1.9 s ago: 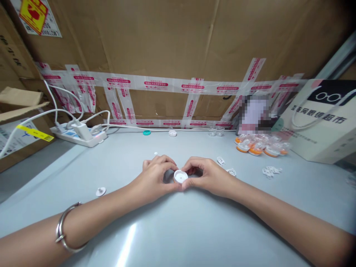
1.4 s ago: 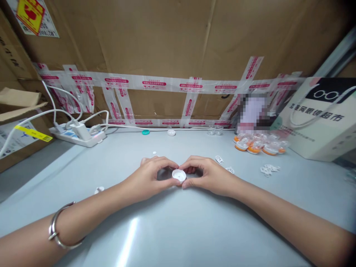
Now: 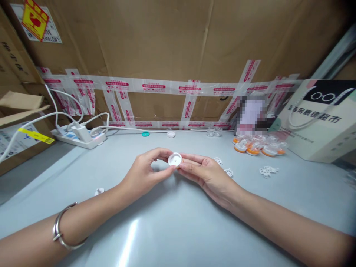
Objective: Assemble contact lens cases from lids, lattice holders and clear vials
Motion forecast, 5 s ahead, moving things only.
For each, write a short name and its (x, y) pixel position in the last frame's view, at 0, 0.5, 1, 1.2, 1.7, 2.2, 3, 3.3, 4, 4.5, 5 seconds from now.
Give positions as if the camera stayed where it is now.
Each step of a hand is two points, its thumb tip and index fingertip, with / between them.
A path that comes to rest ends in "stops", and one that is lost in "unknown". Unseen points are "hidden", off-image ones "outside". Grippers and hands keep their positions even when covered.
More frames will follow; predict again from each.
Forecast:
orange and white lid: (175, 159) (179, 160) (179, 165) (178, 167) (177, 168) (177, 164) (177, 167) (174, 169) (168, 166) (168, 170) (168, 170)
white lattice holder stem: (265, 173) (265, 173) (265, 173) (265, 173) (265, 173) (265, 173) (265, 173) (265, 173) (265, 173) (261, 174) (186, 144)
left hand: (174, 167)/(175, 155) (173, 169)/(179, 154) (171, 170)/(182, 161) (170, 171)/(181, 163) (176, 173)/(178, 163) (173, 170)/(181, 160) (174, 174)/(179, 162) (171, 176)/(179, 165) (169, 171)/(173, 156) (169, 168)/(169, 153) (167, 163)/(170, 148)
right hand: (181, 163)/(176, 154) (185, 160)/(181, 158) (184, 161)/(181, 162) (184, 163)/(181, 163) (183, 163)/(178, 163) (185, 161)/(180, 161) (183, 163)/(178, 164) (181, 166)/(176, 167) unknown

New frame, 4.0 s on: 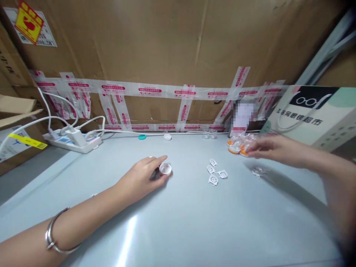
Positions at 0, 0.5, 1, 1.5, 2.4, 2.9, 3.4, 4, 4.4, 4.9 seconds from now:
white lattice holder stem: (256, 173) (253, 175) (181, 149) (159, 157) (160, 160) (152, 147) (166, 160) (168, 159) (170, 157) (170, 157)
white lattice basket flap: (213, 162) (213, 162) (213, 162) (213, 162) (213, 162) (213, 161) (178, 154) (168, 156) stops
left hand: (166, 175)/(169, 159) (166, 171)/(166, 156) (164, 166)/(167, 151) (164, 158)/(166, 147) (163, 158)/(173, 156) (152, 145)/(158, 144) (170, 163)/(171, 157) (166, 159)/(172, 148) (166, 159)/(171, 152) (166, 158)/(170, 152)

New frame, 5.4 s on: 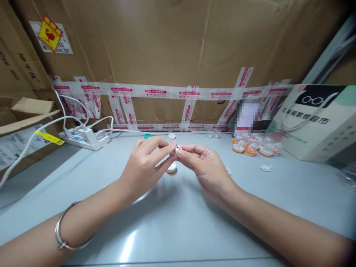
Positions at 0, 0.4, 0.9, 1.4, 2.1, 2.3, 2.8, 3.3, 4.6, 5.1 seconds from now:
white lattice holder stem: (179, 149) (179, 149) (178, 149) (180, 146) (209, 131) (206, 133) (191, 148) (179, 160) (176, 159) (185, 148)
white lattice basket flap: (176, 151) (173, 154) (173, 152) (180, 146) (210, 131) (207, 133) (191, 149) (180, 160) hidden (185, 149)
white lattice basket flap: hidden hidden hidden hidden hidden hidden (176, 155) (175, 159) (173, 160) (184, 149)
left hand: (173, 154)/(178, 146) (173, 156)/(179, 149) (173, 157)/(178, 148) (176, 156)/(177, 149) (208, 170)/(223, 174) (211, 166)/(214, 165) (177, 158)/(177, 150) (174, 162)/(185, 154) (175, 164)/(181, 159) (173, 172)/(172, 156)
right hand: (178, 149)/(177, 148) (177, 151)/(178, 150) (176, 152)/(176, 147) (185, 142)/(183, 140) (212, 127)/(211, 127) (210, 129)/(208, 130) (193, 145)/(186, 145) (183, 155)/(174, 156) (177, 160)/(175, 160) (186, 148)/(186, 148)

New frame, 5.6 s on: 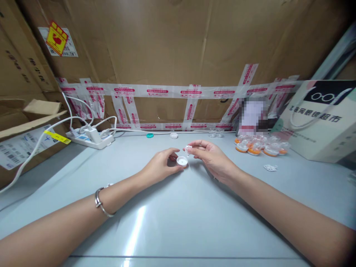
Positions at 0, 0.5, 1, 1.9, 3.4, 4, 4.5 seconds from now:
white lattice holder stem: (189, 149) (186, 152) (185, 158) (183, 159) (185, 157) (184, 148) (186, 146)
clear vial: (212, 134) (212, 134) (212, 134) (212, 134) (191, 148) (188, 142) (187, 144)
left hand: (184, 168)/(184, 152) (189, 168)/(186, 152) (188, 169)/(186, 152) (187, 169)/(186, 154) (188, 168)/(184, 161) (189, 159)/(188, 156) (188, 158)/(192, 155)
right hand: (187, 148)/(189, 146) (186, 153)/(185, 150) (186, 159)/(183, 156) (186, 160)/(181, 162) (189, 153)/(188, 144) (190, 146)/(187, 139) (189, 147)/(185, 141)

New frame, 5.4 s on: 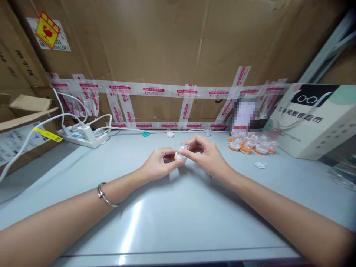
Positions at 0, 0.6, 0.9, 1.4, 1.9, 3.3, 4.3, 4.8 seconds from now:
orange and white lid: (180, 158) (178, 147) (179, 147) (180, 149) (182, 151) (277, 145) hidden hidden
white lattice holder stem: (183, 151) (178, 137) (176, 139) (178, 139) (179, 141) hidden hidden hidden
clear vial: (184, 149) (177, 135) (176, 138) (178, 138) (178, 139) (277, 136) hidden hidden
left hand: (185, 161)/(186, 159) (180, 150)/(184, 147) (181, 148)/(185, 146) (181, 149)/(187, 150) (181, 150)/(187, 152) (183, 159)/(184, 153) (108, 166)/(111, 165) (135, 166)/(135, 169)
right hand: (181, 151)/(186, 149) (183, 150)/(184, 144) (183, 149)/(183, 145) (184, 152)/(186, 150) (185, 150)/(182, 151) (269, 142)/(276, 143) (254, 143)/(266, 143) (230, 136)/(234, 139)

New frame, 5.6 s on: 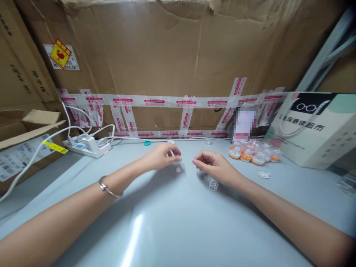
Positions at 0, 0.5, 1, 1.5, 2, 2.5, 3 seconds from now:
green round cap: (147, 143) (147, 143) (147, 143) (147, 143) (147, 143) (145, 143) (162, 152)
left hand: (181, 158)/(179, 157) (118, 157)/(118, 157) (115, 164)/(114, 167) (112, 163)/(113, 166) stops
right hand: (194, 160)/(196, 165) (197, 162)/(199, 167) (197, 163)/(199, 168) (184, 152)/(185, 153) (170, 143)/(172, 142) (146, 144)/(147, 140) (164, 155)/(165, 154)

